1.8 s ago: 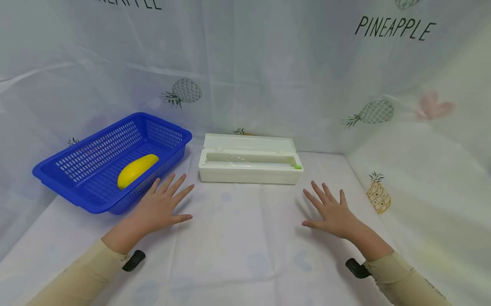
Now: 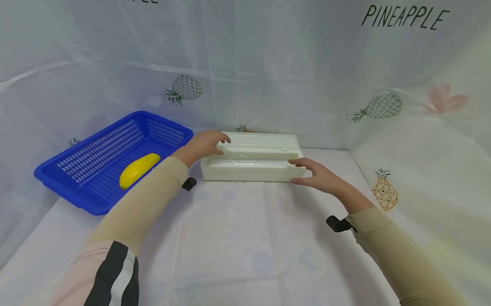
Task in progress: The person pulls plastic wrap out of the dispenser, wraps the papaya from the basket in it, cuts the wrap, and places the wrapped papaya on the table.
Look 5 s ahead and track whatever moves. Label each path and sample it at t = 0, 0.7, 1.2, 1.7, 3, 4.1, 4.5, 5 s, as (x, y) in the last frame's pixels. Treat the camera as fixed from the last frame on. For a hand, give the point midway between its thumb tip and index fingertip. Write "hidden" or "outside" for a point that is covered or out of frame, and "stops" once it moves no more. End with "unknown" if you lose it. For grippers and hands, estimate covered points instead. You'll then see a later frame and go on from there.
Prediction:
right hand: (293, 172) (283, 163) (272, 157) (256, 159) (259, 153) (270, 161) (272, 157) (275, 159)

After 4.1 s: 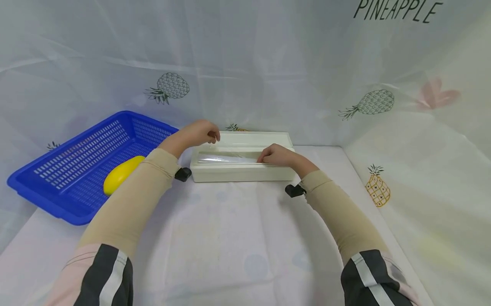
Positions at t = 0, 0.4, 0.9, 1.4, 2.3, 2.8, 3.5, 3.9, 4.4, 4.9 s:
clear plastic wrap: (236, 157) (238, 155) (238, 156) (243, 156) (244, 155) (246, 154) (245, 154) (247, 153) (249, 151) (247, 146)
left hand: (217, 141) (214, 145) (210, 147) (209, 148) (206, 145) (208, 144) (206, 143) (213, 142) (217, 144) (211, 138)
right hand: (262, 161) (264, 156) (267, 158) (281, 160) (288, 152) (288, 156) (289, 150) stops

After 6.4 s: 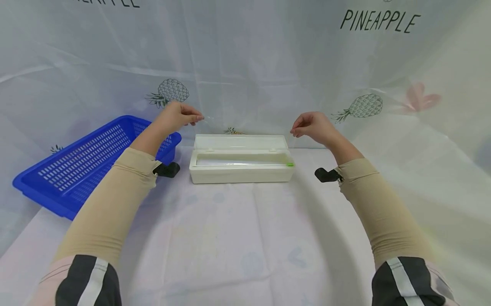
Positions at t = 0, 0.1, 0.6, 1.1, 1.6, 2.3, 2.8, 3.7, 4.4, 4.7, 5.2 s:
clear plastic wrap: (245, 139) (244, 137) (245, 134) (245, 130) (245, 128) (244, 124) (244, 122) (245, 128) (237, 129) stops
left hand: (201, 116) (200, 113) (199, 105) (197, 99) (196, 92) (193, 84) (190, 77) (198, 82) (197, 83) (194, 83) (192, 82)
right hand: (295, 130) (295, 127) (297, 123) (298, 117) (300, 111) (305, 107) (308, 104) (297, 116) (236, 183) (221, 189) (239, 176)

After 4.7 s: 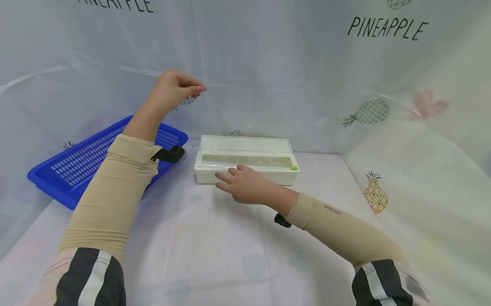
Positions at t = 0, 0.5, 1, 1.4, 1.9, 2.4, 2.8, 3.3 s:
clear plastic wrap: (241, 130) (241, 129) (246, 124) (249, 125) (247, 120) (247, 115) (246, 110) (245, 104)
left hand: (203, 85) (201, 84) (199, 83) (197, 80) (190, 70) (183, 53) (179, 40) (171, 26)
right hand: (225, 189) (244, 176) (292, 134) (312, 112) (309, 91) (314, 69) (315, 58) (317, 44)

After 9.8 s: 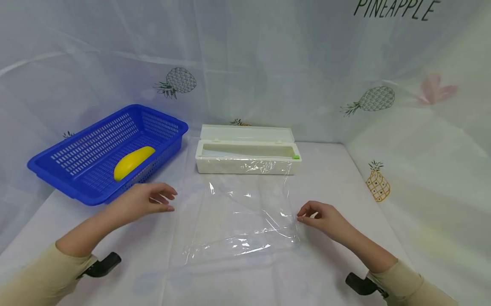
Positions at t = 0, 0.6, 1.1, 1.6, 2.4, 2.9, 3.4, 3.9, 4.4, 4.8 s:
yellow papaya: (133, 162) (133, 162) (133, 162) (133, 162) (139, 138) (199, 169) (232, 194) (241, 194) (244, 201) (245, 199)
left hand: (173, 206) (133, 149) (136, 162) (137, 163) (141, 136) (198, 169) (229, 195) (231, 194) (235, 199) (235, 197)
right hand: (301, 221) (273, 192) (251, 192) (248, 196) (250, 195) (254, 188) (248, 185) (259, 196) (262, 204) (262, 201)

